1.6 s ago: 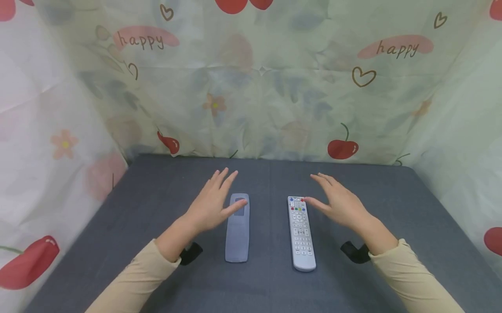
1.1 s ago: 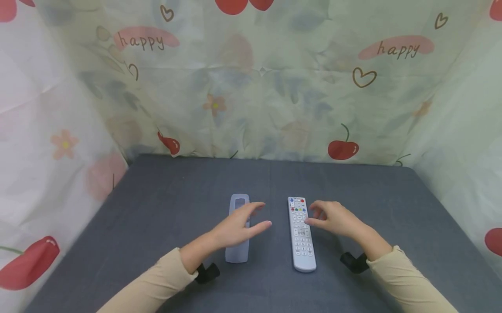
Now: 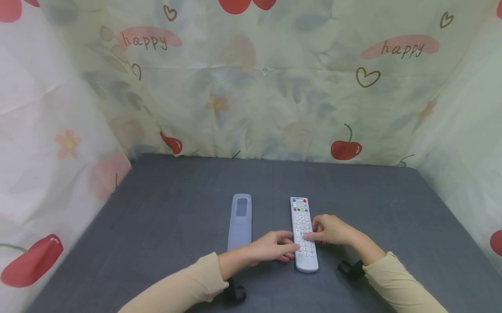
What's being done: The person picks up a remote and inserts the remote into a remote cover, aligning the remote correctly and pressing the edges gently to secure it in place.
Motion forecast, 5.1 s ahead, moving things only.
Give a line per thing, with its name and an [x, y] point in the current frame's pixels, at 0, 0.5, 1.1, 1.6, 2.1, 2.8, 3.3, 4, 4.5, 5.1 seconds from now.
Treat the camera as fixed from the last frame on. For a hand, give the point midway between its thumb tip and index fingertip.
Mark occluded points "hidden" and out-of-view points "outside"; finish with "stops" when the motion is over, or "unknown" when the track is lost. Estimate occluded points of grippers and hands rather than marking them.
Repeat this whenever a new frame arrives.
white remote control: [304, 234] [303, 234] [297, 231] [287, 225] [277, 217] [272, 211] [272, 207] [276, 199] [272, 201] [273, 212]
left hand: [294, 236] [295, 237] [289, 231] [282, 224] [273, 217] [266, 209] [266, 207] [264, 203] stops
right hand: [306, 233] [304, 233] [299, 229] [291, 225] [282, 217] [276, 211] [276, 210] [279, 202] stops

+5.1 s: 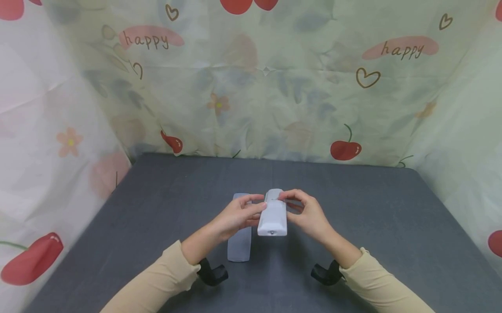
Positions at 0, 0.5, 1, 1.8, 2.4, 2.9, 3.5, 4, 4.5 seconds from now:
white remote control: [273, 211] [272, 214] [272, 213] [272, 214] [270, 214] [273, 212] [273, 210] [269, 198] [267, 187]
left hand: [265, 200] [264, 200] [263, 199] [263, 200] [252, 200] [234, 207] [234, 217] stops
right hand: [279, 203] [281, 200] [280, 199] [275, 203] [274, 203] [277, 202] [276, 200] [274, 190] [273, 182]

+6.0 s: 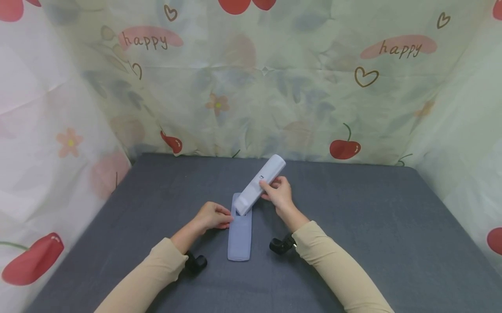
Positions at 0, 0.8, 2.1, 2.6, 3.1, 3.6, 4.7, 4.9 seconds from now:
white remote control: [260, 185] [257, 186] [253, 184] [250, 185] [250, 182] [255, 178] [258, 171] [260, 173]
translucent silicone remote cover: [240, 227] [240, 228] [241, 228] [240, 227] [243, 228] [252, 228] [261, 227] [262, 227]
left hand: [233, 215] [233, 215] [232, 205] [233, 204] [239, 199] [249, 197] [254, 193] [256, 194]
right hand: [265, 180] [262, 179] [257, 175] [254, 175] [254, 170] [258, 167] [273, 198] [273, 199]

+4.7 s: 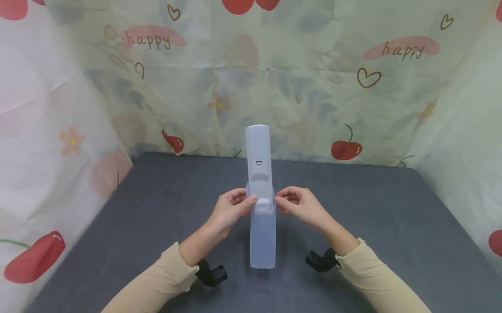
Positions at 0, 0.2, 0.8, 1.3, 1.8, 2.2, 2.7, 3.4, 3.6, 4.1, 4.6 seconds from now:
white remote control: [260, 171] [262, 173] [266, 173] [267, 176] [270, 176] [275, 173] [279, 170] [275, 177] stops
translucent silicone remote cover: [263, 227] [264, 228] [269, 228] [272, 231] [268, 229] [270, 225] [271, 222] [268, 226] stops
left hand: [255, 193] [258, 194] [262, 195] [263, 198] [263, 196] [260, 193] [260, 201] [260, 201] [260, 202] [261, 201] [267, 202]
right hand: [275, 198] [275, 199] [278, 197] [278, 195] [277, 187] [277, 187] [279, 183] [277, 188] stops

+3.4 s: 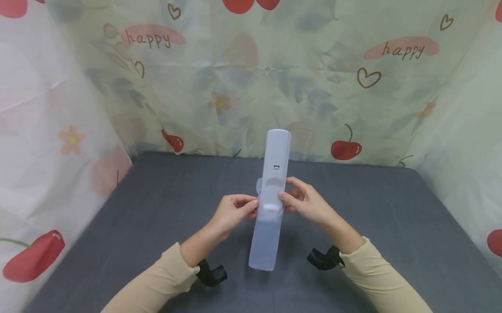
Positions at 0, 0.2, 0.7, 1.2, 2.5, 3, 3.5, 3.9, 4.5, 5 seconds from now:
white remote control: [275, 177] [274, 178] [273, 178] [271, 178] [268, 177] [268, 177] [274, 178] [284, 171] [279, 175] [277, 178]
translucent silicone remote cover: [267, 225] [267, 227] [270, 227] [269, 226] [270, 224] [271, 224] [272, 223] [275, 216] [271, 219] [271, 222]
right hand: [277, 188] [276, 189] [277, 190] [277, 188] [282, 195] [280, 192] [277, 186] [285, 180] [280, 183] [279, 185]

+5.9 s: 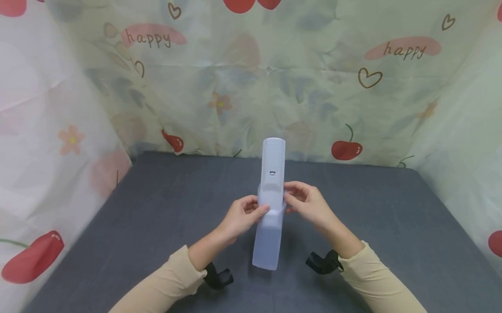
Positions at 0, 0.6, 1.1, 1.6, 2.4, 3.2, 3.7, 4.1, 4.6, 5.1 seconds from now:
white remote control: [272, 183] [270, 180] [268, 178] [270, 179] [275, 185] [287, 177] [283, 182] [283, 186] [283, 191] [282, 191]
translucent silicone remote cover: [270, 227] [269, 223] [270, 222] [272, 223] [275, 226] [279, 218] [275, 222] [273, 225] [274, 229] [280, 233]
right hand: [281, 190] [286, 187] [282, 199] [283, 196] [282, 188] [289, 181] [284, 185] [283, 189] [283, 193] [286, 193]

